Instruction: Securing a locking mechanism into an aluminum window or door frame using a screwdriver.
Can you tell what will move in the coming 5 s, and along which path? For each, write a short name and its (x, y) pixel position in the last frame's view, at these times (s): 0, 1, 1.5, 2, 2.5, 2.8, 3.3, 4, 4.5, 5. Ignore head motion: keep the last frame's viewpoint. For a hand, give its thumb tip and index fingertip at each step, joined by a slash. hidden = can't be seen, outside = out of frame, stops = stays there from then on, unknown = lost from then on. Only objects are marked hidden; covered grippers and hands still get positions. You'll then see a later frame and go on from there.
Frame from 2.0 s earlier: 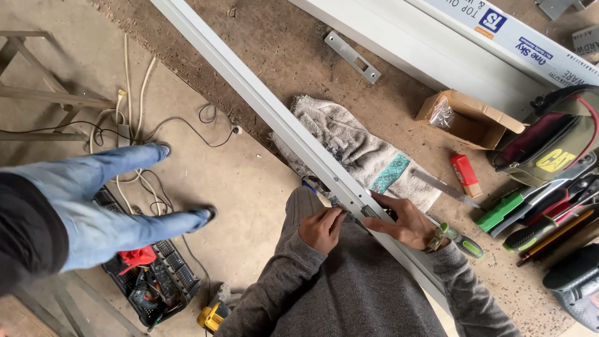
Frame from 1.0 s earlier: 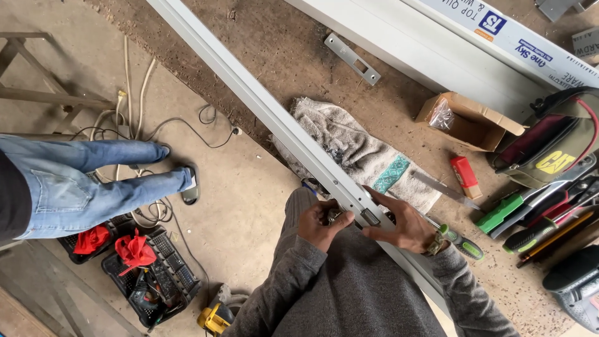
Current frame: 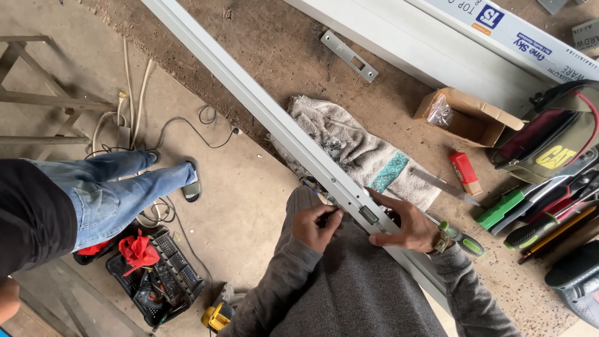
long white aluminum frame profile with lock: (307, 151) (308, 152) (313, 149) (319, 145) stops
small bunch of metal keys: (326, 219) (338, 209) (346, 215) (334, 221) (347, 215) (343, 212) (333, 213) stops
right hand: (367, 236)/(363, 188) (373, 235)/(368, 189) (373, 233)/(366, 189) (379, 227)/(370, 191) (374, 228)/(367, 188) (374, 229)/(366, 188) (381, 226)/(373, 189) (378, 228)/(370, 188) (384, 225)/(375, 189) (384, 226)/(376, 189)

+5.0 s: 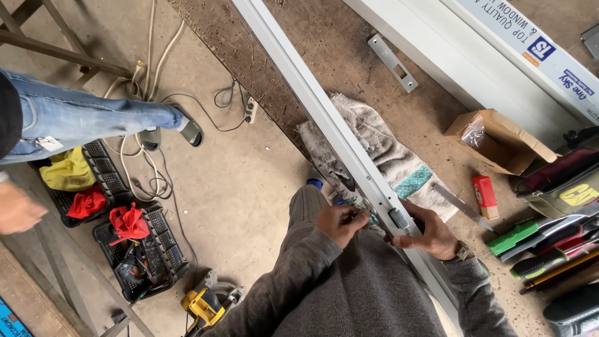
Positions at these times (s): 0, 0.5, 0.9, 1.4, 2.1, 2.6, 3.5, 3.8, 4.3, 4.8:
long white aluminum frame profile with lock: (347, 145) (351, 144) (342, 148) (344, 143) (343, 139) (334, 145) stops
small bunch of metal keys: (356, 216) (330, 221) (339, 181) (371, 192) (426, 203) (402, 199) (388, 199) (384, 198) (384, 202) (380, 195)
left hand: (369, 217)/(364, 215) (343, 222)/(339, 225) (349, 184)/(342, 183) (378, 198)/(374, 190) (373, 152)/(336, 146) (355, 168)/(336, 149) stops
right hand: (401, 236)/(396, 198) (398, 234)/(394, 195) (386, 231)/(394, 192) (401, 213)/(402, 197) (428, 201)/(428, 194) (405, 196)/(401, 194) (384, 197)/(384, 196) (388, 200)/(377, 197) (374, 195)/(387, 209) (388, 200)/(383, 201)

